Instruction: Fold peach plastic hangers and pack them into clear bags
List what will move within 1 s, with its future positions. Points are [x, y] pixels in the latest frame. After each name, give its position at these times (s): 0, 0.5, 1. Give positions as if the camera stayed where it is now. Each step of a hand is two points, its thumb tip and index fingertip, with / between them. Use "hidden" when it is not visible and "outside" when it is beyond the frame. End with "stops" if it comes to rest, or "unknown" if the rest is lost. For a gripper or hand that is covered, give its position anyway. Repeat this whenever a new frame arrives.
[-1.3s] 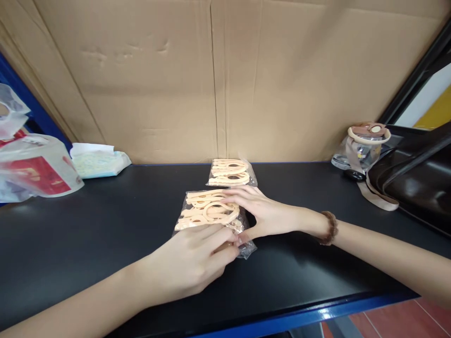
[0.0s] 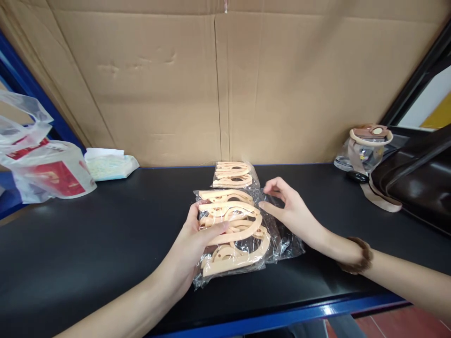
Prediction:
clear bag of folded peach hangers: [236, 232] [246, 233] [257, 166]
left hand: [233, 218]/[218, 201] [242, 220]/[227, 199] [262, 163]/[249, 149]
right hand: [261, 203]/[266, 194] [285, 212]/[279, 207] [277, 163]/[268, 162]

